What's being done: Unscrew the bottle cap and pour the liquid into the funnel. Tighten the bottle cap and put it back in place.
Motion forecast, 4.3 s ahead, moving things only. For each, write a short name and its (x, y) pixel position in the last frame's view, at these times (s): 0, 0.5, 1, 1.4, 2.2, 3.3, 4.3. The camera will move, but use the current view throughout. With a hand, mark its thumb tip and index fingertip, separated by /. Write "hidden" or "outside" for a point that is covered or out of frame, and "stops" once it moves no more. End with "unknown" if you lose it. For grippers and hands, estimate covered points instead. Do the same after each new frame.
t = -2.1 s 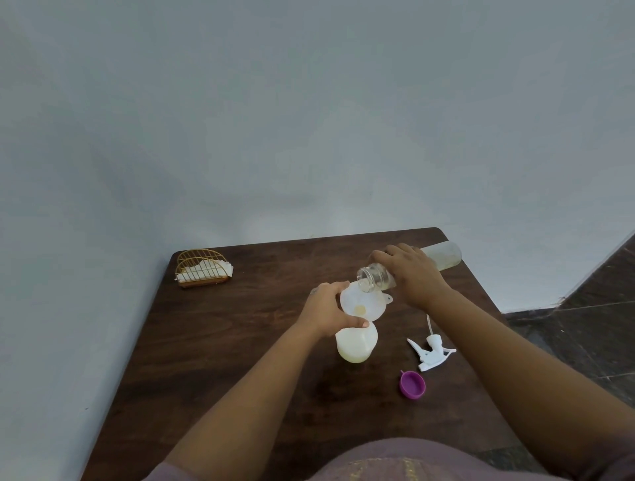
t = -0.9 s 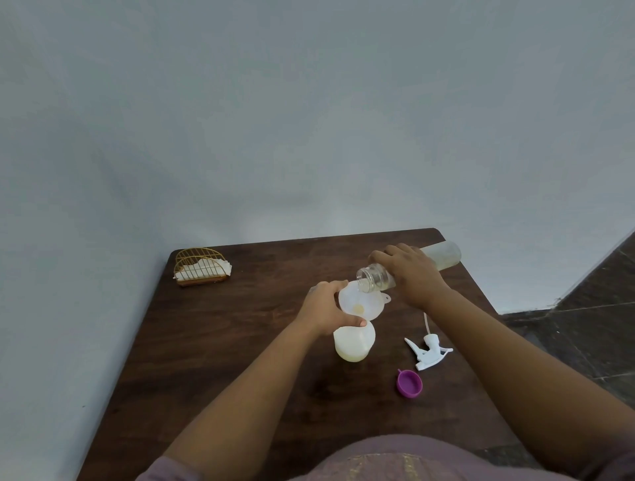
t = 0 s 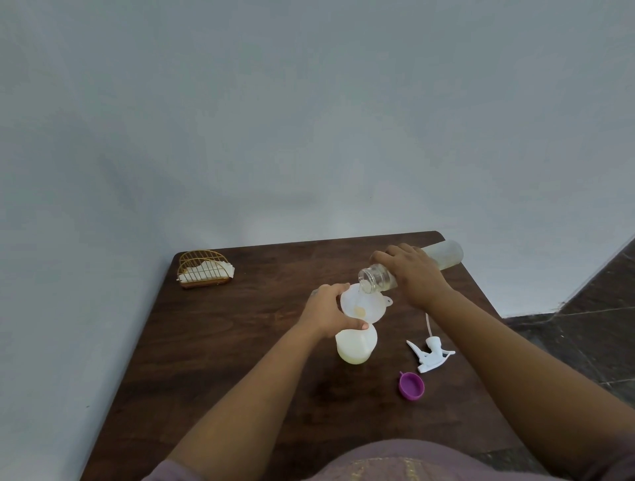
clear glass bottle: (411, 266) (412, 266) (413, 266) (411, 266) (410, 265) (406, 277) (410, 329)
left hand: (370, 323)/(347, 284) (370, 323)/(347, 284) (369, 325)/(347, 284) (370, 326)/(347, 286) (369, 326)/(346, 285) (369, 324)/(346, 285) (356, 347)/(322, 306)
right hand: (391, 278)/(373, 260) (392, 279)/(374, 260) (394, 278)/(375, 259) (393, 278)/(373, 257) (391, 276)/(374, 258) (384, 293)/(379, 265) (392, 325)/(406, 298)

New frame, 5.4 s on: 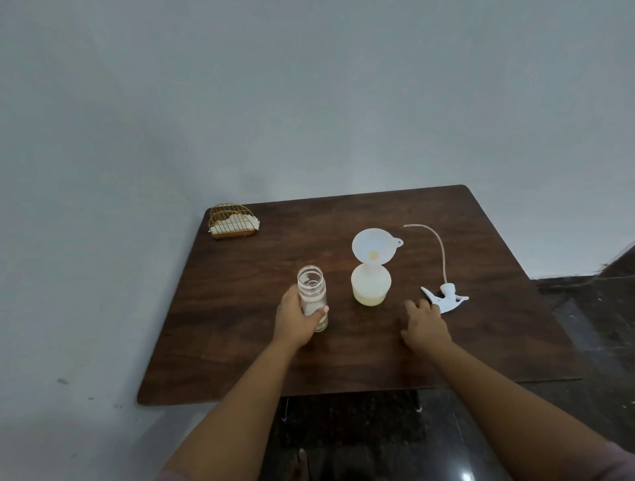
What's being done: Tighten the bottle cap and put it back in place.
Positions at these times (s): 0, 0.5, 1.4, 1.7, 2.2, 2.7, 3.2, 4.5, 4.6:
purple bottle cap: hidden (394, 331) (301, 273) (302, 269) (305, 273) (304, 280) (306, 274) stops
left hand: (327, 309)/(313, 289) (331, 312)/(312, 285) (314, 291)/(310, 274) (321, 299)/(314, 268) (327, 295)/(321, 265) (326, 297)/(315, 271) (328, 290)/(315, 273) stops
right hand: (405, 327)/(406, 304) (392, 327)/(402, 316) (297, 281)/(289, 267) (309, 289)/(294, 259) (305, 275)/(317, 262) (305, 279)/(306, 262) (305, 274)/(330, 277) (294, 261)/(326, 271) (298, 277)/(303, 263)

